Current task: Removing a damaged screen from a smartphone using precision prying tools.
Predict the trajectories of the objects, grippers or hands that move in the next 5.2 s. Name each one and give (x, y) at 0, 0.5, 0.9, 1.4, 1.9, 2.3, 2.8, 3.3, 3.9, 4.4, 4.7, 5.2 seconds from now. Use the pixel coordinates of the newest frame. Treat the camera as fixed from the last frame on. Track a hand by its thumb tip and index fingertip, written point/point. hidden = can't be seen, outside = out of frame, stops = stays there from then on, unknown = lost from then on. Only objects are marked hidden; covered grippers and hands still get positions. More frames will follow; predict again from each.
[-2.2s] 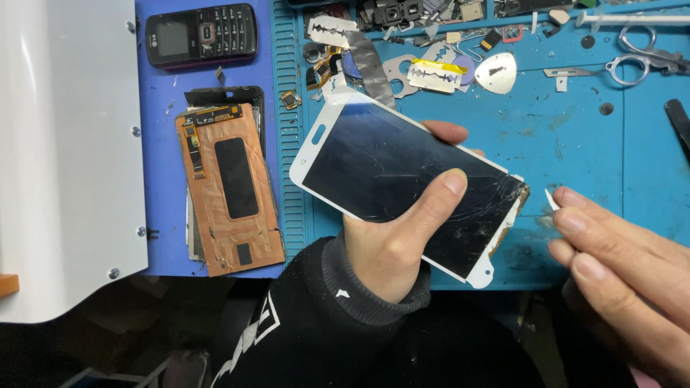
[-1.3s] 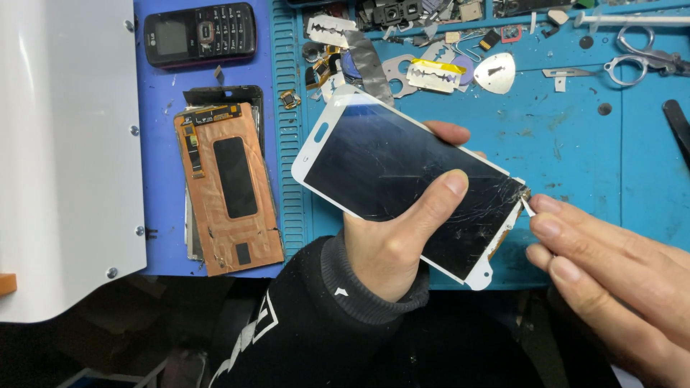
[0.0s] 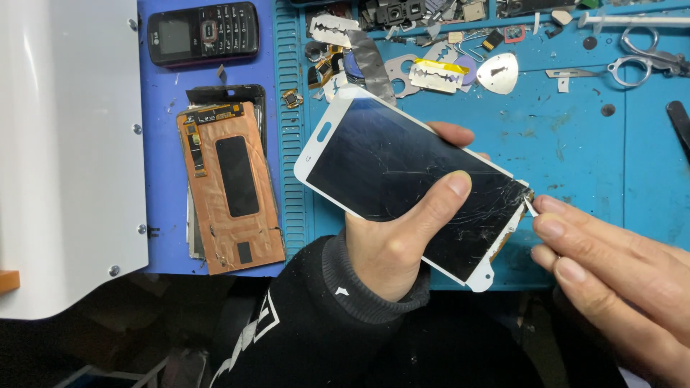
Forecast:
metal scalpel: (533, 210) (530, 212) (532, 209) (538, 209) (534, 208) (542, 201) (541, 197) (542, 202) (540, 201) (539, 200) (535, 206) (538, 205)
right hand: (559, 297)/(545, 275) (556, 290)/(544, 268) (556, 291)/(555, 267) (557, 304)/(564, 270) (562, 307)/(556, 272) (561, 296)/(561, 259) (559, 285)/(562, 254) (562, 294)/(566, 259) (559, 297)/(563, 262) (556, 292)/(565, 259) (549, 300)/(559, 268) (560, 298)/(561, 264)

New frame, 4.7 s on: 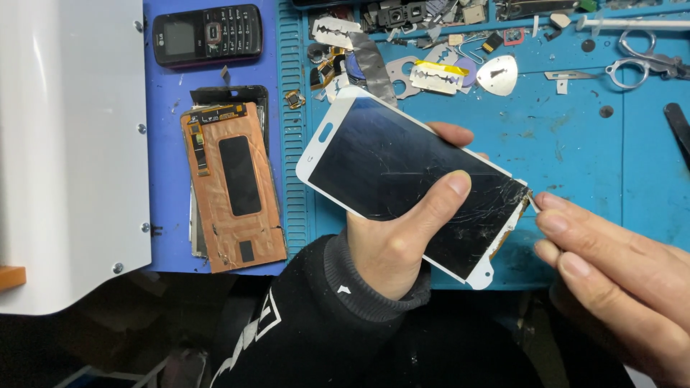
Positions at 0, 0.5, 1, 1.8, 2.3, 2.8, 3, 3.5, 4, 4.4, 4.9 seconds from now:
metal scalpel: (536, 207) (539, 206) (551, 205) (530, 208) (589, 185) (649, 162) (653, 165) (644, 183) (638, 188) (635, 194) (631, 196)
right hand: (550, 300)/(560, 268) (561, 298)/(562, 265) (575, 289)/(578, 253) (557, 307)/(538, 274) (633, 234)/(663, 227) (678, 167)/(679, 145) (670, 170)/(674, 147) (646, 171)/(673, 150) (657, 183)/(663, 169) (640, 186)/(653, 176) (627, 185)/(639, 175)

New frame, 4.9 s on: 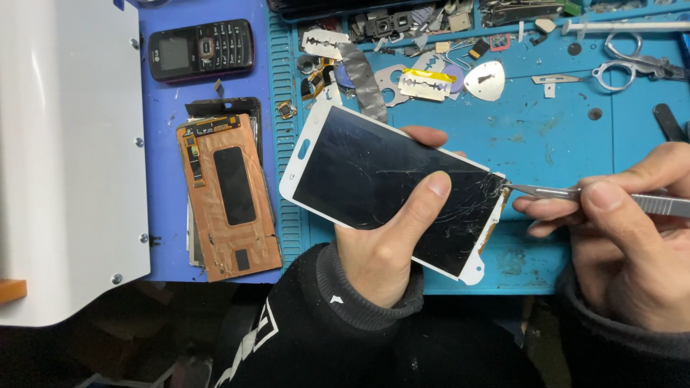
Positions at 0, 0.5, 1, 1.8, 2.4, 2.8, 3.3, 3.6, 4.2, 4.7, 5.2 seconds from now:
metal scalpel: (610, 199) (609, 199) (607, 202) (609, 180) (603, 174) (604, 175) (604, 178) (604, 177) (602, 175) (602, 179) (617, 181)
left hand: (442, 187)/(437, 140) (442, 186)/(435, 144) (444, 189)/(436, 144) (445, 193)/(442, 149) (445, 187)/(440, 144) (446, 188)/(439, 146) (446, 188)/(440, 148) (445, 190)/(442, 149) (445, 190)/(440, 150) (452, 197)/(453, 155) (440, 188)/(437, 145)
right hand: (605, 189)/(617, 180) (597, 191)/(614, 183) (595, 191)/(610, 184) (597, 173)/(597, 165) (662, 157)/(617, 152) (657, 158)/(622, 153) (652, 160)/(620, 155) (666, 159)/(621, 154) (663, 161)/(627, 155) (649, 155)/(600, 174) (682, 163)/(633, 163)

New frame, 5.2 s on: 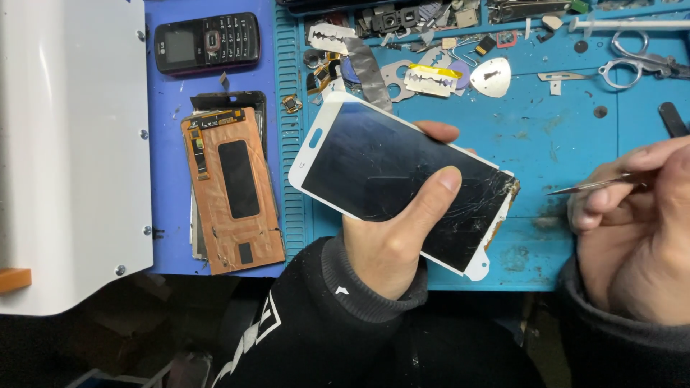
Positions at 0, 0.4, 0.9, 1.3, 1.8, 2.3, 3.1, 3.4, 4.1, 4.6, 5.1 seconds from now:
cracked white-framed smartphone screen: (401, 186) (403, 187) (401, 186) (401, 186) (403, 186) (395, 178) (391, 221) (388, 210) (398, 192) (394, 162) (392, 198)
metal scalpel: (627, 178) (612, 174) (611, 176) (616, 168) (614, 182) (656, 202) (568, 307) (640, 296) outside outside (671, 179)
left hand: (450, 183)/(447, 139) (455, 185)/(452, 143) (452, 184)/(446, 140) (452, 182)/(446, 139) (453, 182)/(447, 138) (445, 172)/(434, 128) (437, 215)/(426, 176) (436, 203)/(425, 164) (455, 184)/(443, 138) (464, 160)/(453, 96) (454, 200)/(452, 140)
right hand: outside/(644, 159) (651, 163)/(608, 154) (658, 163)/(616, 158) (673, 161)/(627, 149) (666, 158)/(631, 160) (628, 192)/(619, 164) (515, 274)/(518, 253) (563, 260)/(571, 249) (638, 158)/outside outside outside

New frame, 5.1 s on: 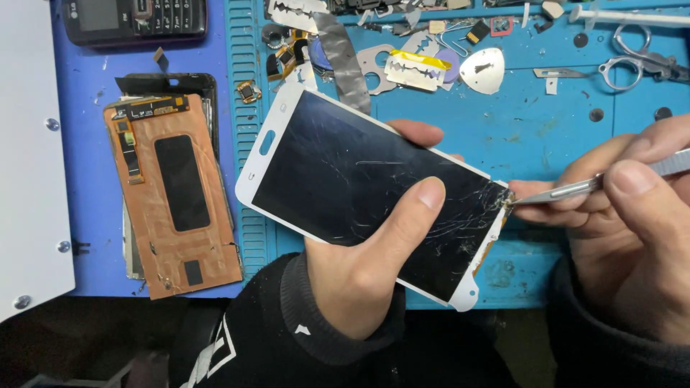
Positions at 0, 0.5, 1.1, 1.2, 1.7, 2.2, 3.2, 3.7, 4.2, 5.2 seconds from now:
cracked white-framed smartphone screen: (372, 195) (367, 206) (371, 204) (371, 205) (374, 208) (373, 209) (381, 212) (383, 212) (378, 211) (377, 213)
metal scalpel: (620, 180) (593, 193) (586, 196) (586, 196) (585, 199) (582, 197) (582, 202) (582, 195) (577, 195) (573, 199)
left hand: (431, 196)/(428, 139) (422, 211)/(419, 158) (424, 209)/(422, 158) (425, 209)/(422, 162) (426, 211)/(426, 164) (427, 212)/(423, 164) (432, 218)/(430, 182) (432, 216)/(433, 180) (426, 217)/(426, 177) (424, 216)/(425, 178)
right hand: (641, 171)/(638, 133) (613, 183)/(607, 157) (605, 187)/(602, 156) (602, 187)/(601, 156) (596, 192)/(597, 164) (596, 189)/(599, 160) (585, 198)/(593, 166) (574, 191)/(577, 166) (569, 193)/(574, 167) (564, 196)/(567, 172)

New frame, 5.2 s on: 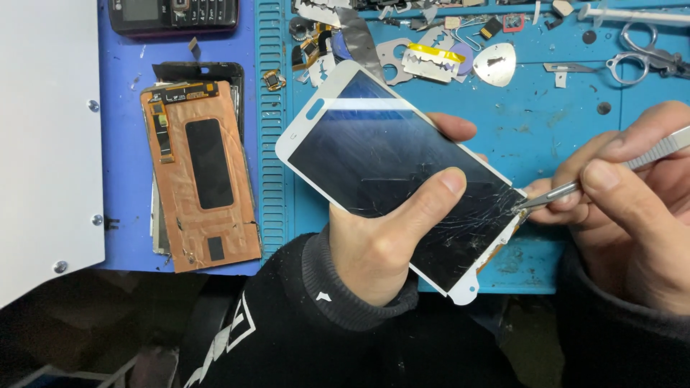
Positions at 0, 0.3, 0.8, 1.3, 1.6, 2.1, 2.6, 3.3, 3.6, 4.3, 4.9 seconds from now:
cracked white-framed smartphone screen: (397, 182) (399, 183) (400, 183) (404, 184) (388, 173) (383, 171) (380, 173) (382, 238) (389, 222) (385, 162) (390, 172)
metal scalpel: (617, 171) (614, 160) (621, 157) (627, 163) (636, 176) (645, 187) (677, 201) (529, 262) (524, 242) (593, 206) (677, 191)
left hand: (451, 187)/(454, 143) (452, 189)/(450, 132) (453, 190)/(449, 131) (457, 187)/(454, 131) (453, 182)/(455, 139) (444, 173)/(435, 123) (439, 172)/(428, 125) (434, 235)/(430, 195) (437, 220)/(437, 180) (438, 154)/(429, 101) (447, 176)/(435, 123)
right hand: (607, 168)/(614, 140) (610, 159)/(608, 128) (612, 161)/(622, 138) (621, 171)/(632, 141) (589, 171)/(624, 154) (641, 169)/(652, 162) (641, 179)/(611, 144) (478, 255)/(482, 236) (485, 233)/(494, 223) (539, 165)/(551, 136) (628, 168)/(610, 135)

